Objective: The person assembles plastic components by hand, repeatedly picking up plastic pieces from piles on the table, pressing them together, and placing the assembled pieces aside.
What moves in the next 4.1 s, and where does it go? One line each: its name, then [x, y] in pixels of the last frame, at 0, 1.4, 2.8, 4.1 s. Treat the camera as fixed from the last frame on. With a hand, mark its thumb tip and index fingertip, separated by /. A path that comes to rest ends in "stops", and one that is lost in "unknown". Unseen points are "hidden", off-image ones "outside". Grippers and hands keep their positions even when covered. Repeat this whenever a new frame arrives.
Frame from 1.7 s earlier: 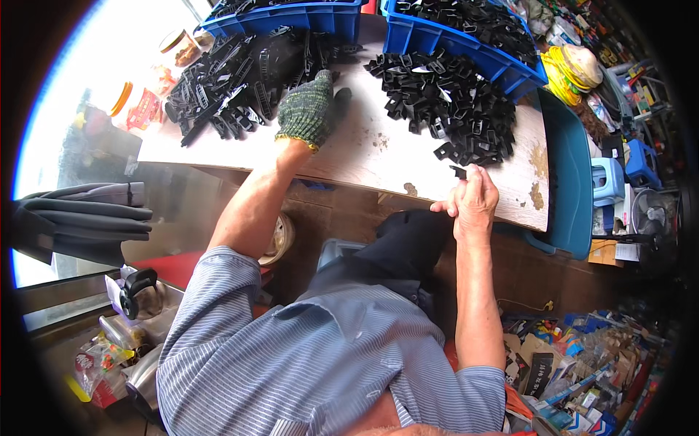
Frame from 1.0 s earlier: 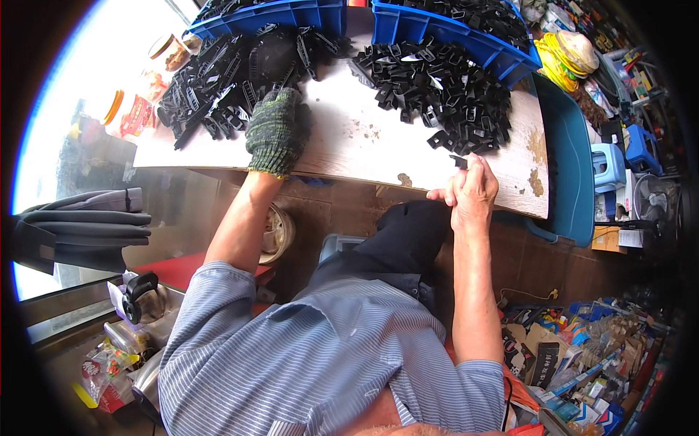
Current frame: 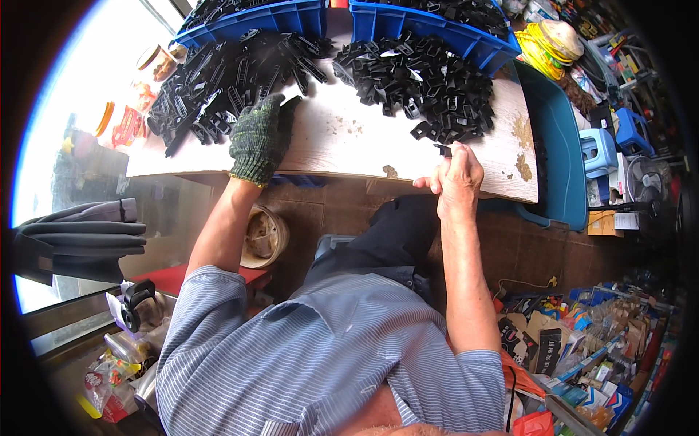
small black plastic clip: [443, 149] [448, 164] hidden hidden
long black plastic strip: [292, 104] [442, 166] hidden hidden
left hand: [290, 110]/[283, 99] [438, 169]/[438, 145] [419, 143]/[426, 127] [427, 128]/[427, 129]
right hand: [456, 142]/[445, 153] [458, 158]/[450, 172] [443, 135]/[443, 146] [435, 131]/[428, 146]

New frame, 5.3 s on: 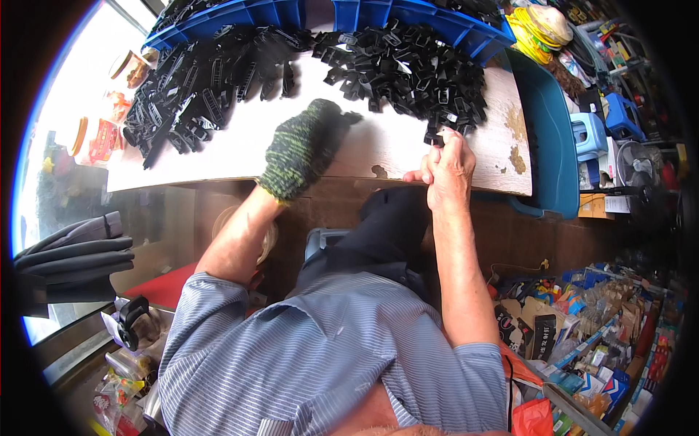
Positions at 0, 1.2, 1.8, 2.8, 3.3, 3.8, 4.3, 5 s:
small black plastic clip: [436, 140] [431, 153] [440, 156] [488, 154] hidden hidden hidden hidden
long black plastic strip: [349, 119] [426, 157] [425, 159] [479, 152] hidden hidden hidden hidden
small black plastic clip: hidden hidden hidden hidden hidden [466, 136] [459, 140] [445, 151]
left hand: [340, 124]/[338, 115] [409, 177]/[424, 150] [400, 172]/[411, 148] [402, 149]/[402, 133] [395, 145]/[390, 127] [438, 163]/[432, 143] [456, 160]/[442, 151] [298, 74]/[287, 58]
right hand: [442, 132]/[430, 133] [439, 144]/[431, 157] [451, 149]/[439, 159] [498, 149]/[485, 158] [475, 147]/[475, 151] [468, 142]/[465, 148] [460, 145]/[457, 153] [454, 140]/[446, 164]

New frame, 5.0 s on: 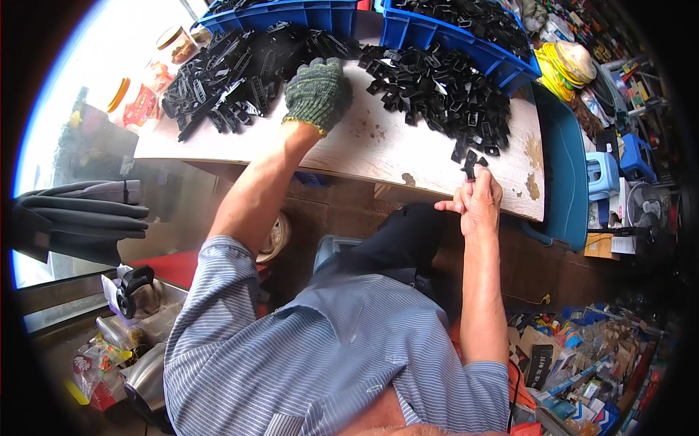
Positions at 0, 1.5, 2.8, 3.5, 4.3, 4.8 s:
left hand: [346, 80]/[337, 64] [450, 183]/[451, 177] [393, 159]/[394, 140] [473, 171]/[476, 149] [473, 160]/[463, 156] [324, 92]/[314, 74]
right hand: [480, 162]/[469, 183] [485, 174]/[466, 172] [514, 165]/[510, 173] [484, 174]/[478, 183] [475, 169]/[460, 175] [477, 171]/[464, 184]

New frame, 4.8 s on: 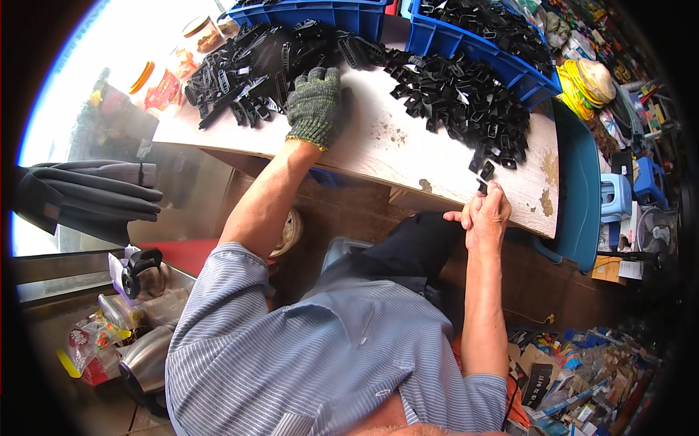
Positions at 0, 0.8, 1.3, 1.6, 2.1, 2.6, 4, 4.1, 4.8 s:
long black plastic strip: hidden [354, 82] [369, 90] [382, 97] [441, 157] [471, 190] hidden hidden hidden
small black plastic clip: hidden hidden hidden hidden hidden hidden [489, 170] [490, 172] [471, 175]
left hand: [345, 93]/[336, 74] [354, 98]/[357, 80] [354, 95]/[352, 84] [367, 107]/[363, 96] [434, 161]/[436, 153] [461, 179]/[465, 173] [465, 178]/[466, 158] [468, 174]/[468, 154] [469, 160]/[469, 158]
right hand: [491, 180]/[477, 193] [491, 180]/[476, 196] [491, 180]/[477, 195] [489, 183]/[475, 193] [497, 182]/[480, 194] [492, 187]/[476, 196] [492, 168]/[489, 175] [494, 170]/[490, 178] [479, 172]/[467, 178]

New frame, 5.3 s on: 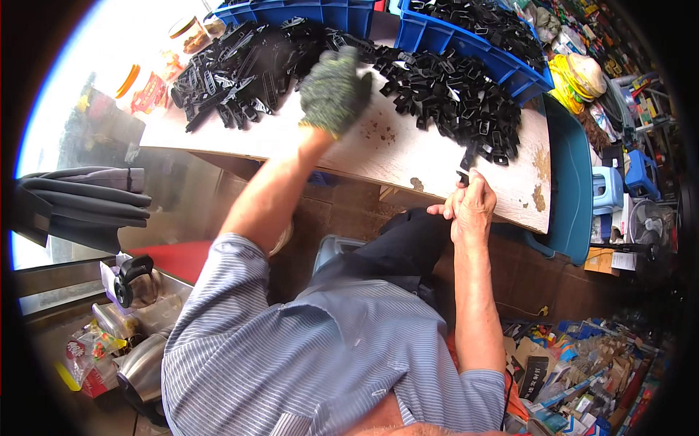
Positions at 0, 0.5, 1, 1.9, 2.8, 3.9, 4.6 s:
long black plastic strip: hidden [366, 79] [385, 112] hidden hidden hidden hidden
left hand: [373, 78]/[362, 60] [355, 101]/[354, 96] [380, 121]/[376, 111] [460, 189]/[471, 166] [449, 173]/[448, 158] [456, 190]/[463, 167] [444, 195]/[449, 166]
right hand: [476, 168]/[459, 183] [476, 170]/[460, 181] [481, 168]/[464, 181] [480, 179]/[468, 195] [498, 163]/[503, 160] [475, 164]/[465, 171] [460, 157]/[448, 170]

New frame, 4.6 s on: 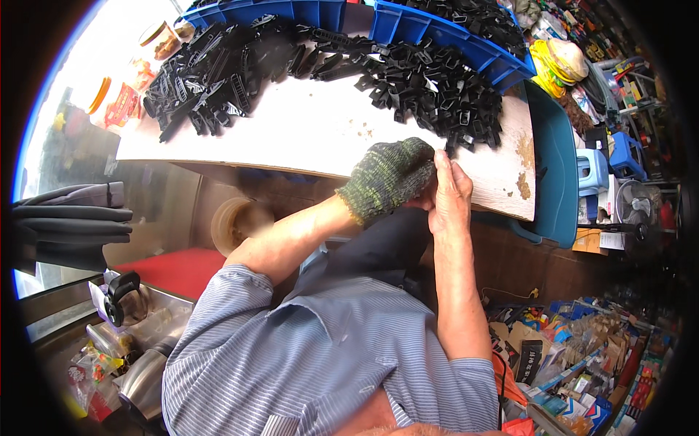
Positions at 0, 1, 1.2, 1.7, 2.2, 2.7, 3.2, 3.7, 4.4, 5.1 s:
small black plastic clip: hidden [434, 164] [433, 164] [430, 164] [450, 166] [470, 168] [490, 171] hidden hidden hidden
long black plastic strip: hidden [326, 94] [319, 81] [333, 85] [434, 173] [460, 169] [482, 166] hidden hidden hidden
left hand: [425, 189]/[429, 159] [335, 104]/[324, 95] [325, 100]/[323, 90] [327, 94]/[320, 86] [417, 169]/[418, 162] [439, 172]/[442, 151] [398, 148]/[399, 131] [358, 130]/[353, 110] [373, 133]/[355, 112] [428, 170]/[419, 140]
right hand: [440, 150]/[428, 163] [445, 154]/[430, 172] [442, 159]/[425, 160] [442, 156]/[423, 161] [459, 162]/[439, 166] [454, 171]/[441, 177] [503, 166]/[490, 178] [471, 141]/[473, 158] [435, 146]/[451, 159] [450, 145]/[444, 150]

